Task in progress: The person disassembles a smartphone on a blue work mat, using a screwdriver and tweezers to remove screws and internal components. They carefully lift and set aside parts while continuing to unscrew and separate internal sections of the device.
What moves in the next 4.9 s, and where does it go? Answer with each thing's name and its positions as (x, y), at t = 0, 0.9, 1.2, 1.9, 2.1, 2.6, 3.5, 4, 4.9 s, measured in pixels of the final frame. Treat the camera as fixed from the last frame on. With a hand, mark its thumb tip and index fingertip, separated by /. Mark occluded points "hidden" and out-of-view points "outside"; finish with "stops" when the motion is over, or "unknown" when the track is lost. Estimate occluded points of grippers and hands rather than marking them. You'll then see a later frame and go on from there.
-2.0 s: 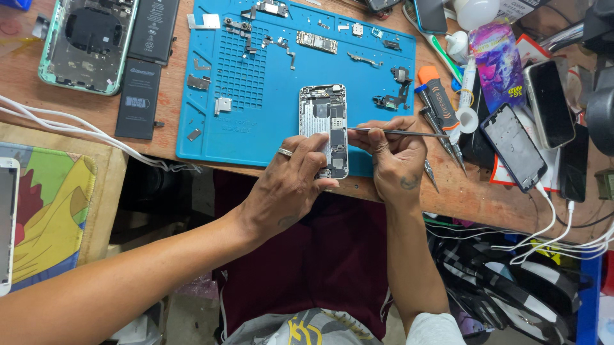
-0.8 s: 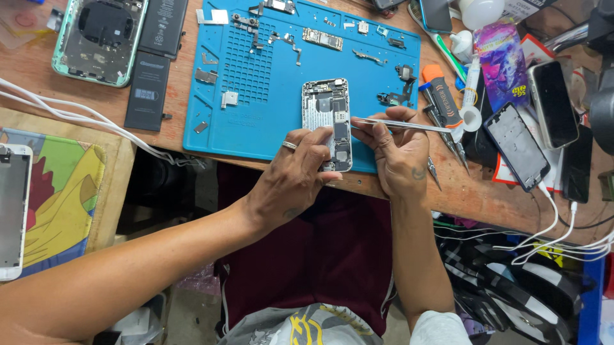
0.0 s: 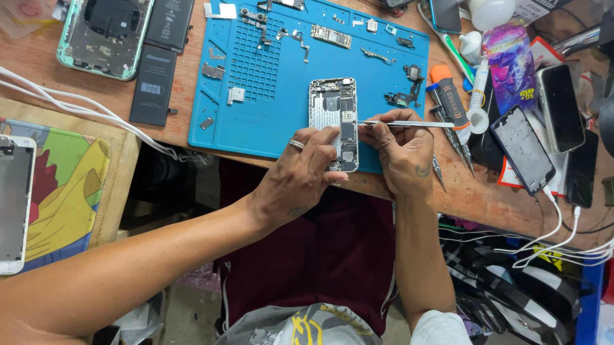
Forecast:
metal tweezers: (408, 124) (407, 123) (408, 123) (406, 120) (411, 121) (399, 149) (392, 118) (397, 112) (391, 103)
right hand: (379, 123)/(384, 117) (380, 124)/(384, 117) (379, 124)/(383, 117) (376, 122)/(381, 116) (387, 120)/(388, 115) (367, 137)/(377, 130) (361, 126)/(368, 118) stops

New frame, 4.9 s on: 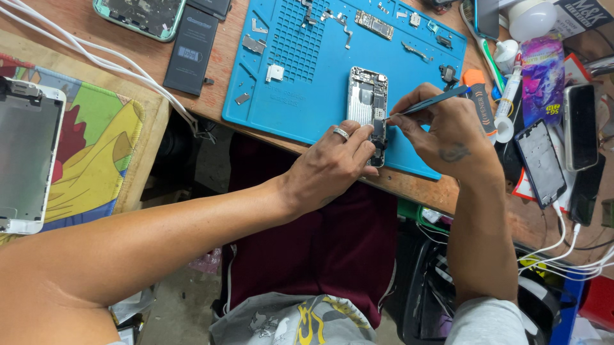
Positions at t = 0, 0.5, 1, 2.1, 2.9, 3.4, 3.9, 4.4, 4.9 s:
metal tweezers: (429, 103) (432, 106) (434, 105) (409, 153) (433, 139) (496, 116) (482, 149) stops
right hand: (392, 121)/(400, 111) (395, 119)/(395, 111) (396, 117)/(400, 110) (396, 138)/(390, 130) (400, 127)/(403, 127) (466, 140)/(475, 128) (471, 157)/(486, 153) (389, 132)/(402, 118) (391, 128)/(396, 112)

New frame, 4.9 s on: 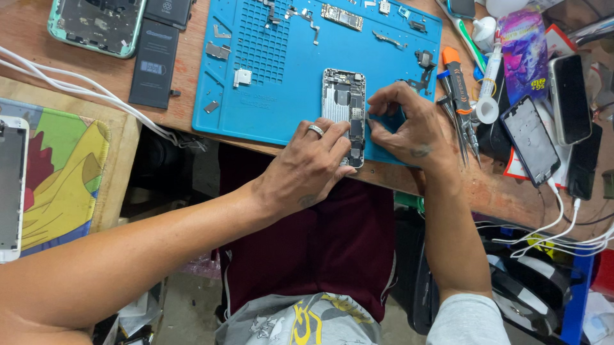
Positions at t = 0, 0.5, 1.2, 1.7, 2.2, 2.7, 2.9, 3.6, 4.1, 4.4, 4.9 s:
small metal SIM tray: (370, 115) (373, 113) (280, 103) (204, 108) stops
left hand: (352, 172)/(343, 145) (351, 172)/(344, 144) (352, 170)/(347, 141) (354, 171)/(347, 151) (350, 163)/(341, 135) (353, 167)/(347, 139) (351, 166)/(346, 142) (349, 164)/(346, 124) (347, 161)/(347, 125) (347, 161)/(345, 124) (348, 161)/(351, 121)
right hand: (370, 121)/(373, 104) (369, 123)/(374, 104) (280, 116)/(276, 97) (201, 110)/(182, 98) (382, 59)/(382, 55) (365, 130)/(370, 105) (367, 129)/(368, 103) stops

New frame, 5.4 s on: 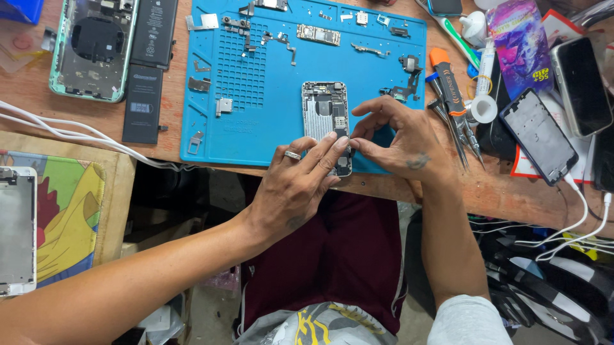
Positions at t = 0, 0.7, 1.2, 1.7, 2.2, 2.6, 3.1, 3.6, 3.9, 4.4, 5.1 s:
opened silver smartphone chassis: (327, 128) (329, 131) (329, 135) (327, 141) (327, 141) (326, 141) (328, 140) stops
red-capped precision screwdriver: (428, 155) (428, 155) (428, 155) (428, 155) (428, 155) (428, 155) (429, 151) (434, 110) (376, 51) (358, 60) (342, 74)
left hand: (335, 180)/(341, 140) (329, 184)/(342, 158) (322, 186)/(335, 177) (327, 189)/(334, 180) (325, 191)/(333, 180) (327, 191)/(333, 180) (323, 190)/(334, 183) (327, 191)/(335, 183) (321, 192)/(335, 183) (326, 182)/(328, 161) (323, 166)/(322, 137)
right hand: (352, 144)/(354, 114) (370, 113)/(376, 98) (395, 94)/(401, 90) (466, 112)/(473, 108) (443, 141)/(456, 132) (451, 145)/(463, 136) (426, 154)/(435, 142) (418, 109)/(437, 107) (367, 60)/(398, 48) (354, 75)/(407, 19) (335, 91)/(365, 40)

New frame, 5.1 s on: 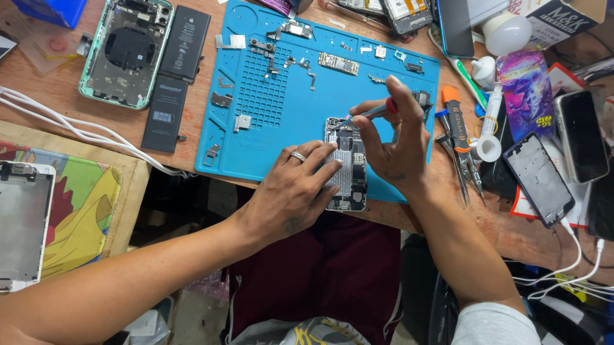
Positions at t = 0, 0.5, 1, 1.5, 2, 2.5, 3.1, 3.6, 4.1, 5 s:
red-capped precision screwdriver: (369, 113) (371, 108) (367, 111) (365, 113) (360, 117) (361, 113) (353, 115) stops
right hand: (355, 122)/(391, 82) (359, 113)/(393, 75) (353, 117)/(386, 78) (350, 118)/(380, 84) (346, 122)/(375, 88) (347, 118)/(377, 83) (336, 120)/(360, 87) (343, 118)/(363, 87) (345, 121)/(363, 100) (349, 125)/(367, 102)

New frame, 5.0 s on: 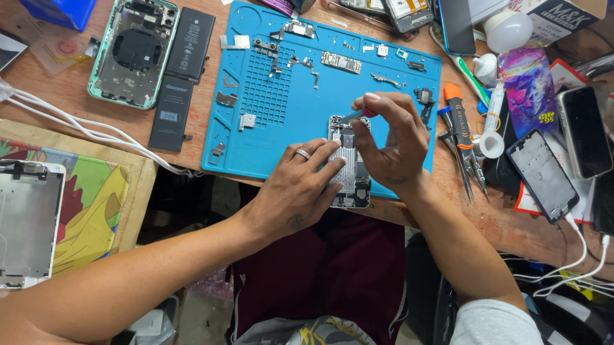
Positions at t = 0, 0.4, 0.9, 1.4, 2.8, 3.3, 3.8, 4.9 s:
red-capped precision screwdriver: (357, 115) (356, 116) (360, 112) (365, 110) (361, 121) (375, 109) (387, 100) (372, 105)
left hand: (338, 187)/(341, 159) (336, 184)/(341, 161) (338, 179)/(343, 158) (319, 151)/(321, 137) (323, 145)/(317, 129) (310, 120)/(305, 122) (290, 103)/(292, 105) (331, 147)/(320, 131)
right hand: (351, 122)/(369, 99) (349, 125)/(369, 103) (354, 117)/(374, 91) (358, 118)/(383, 90) (355, 129)/(389, 97) (369, 116)/(409, 88) (382, 104)/(426, 75) (364, 108)/(386, 77)

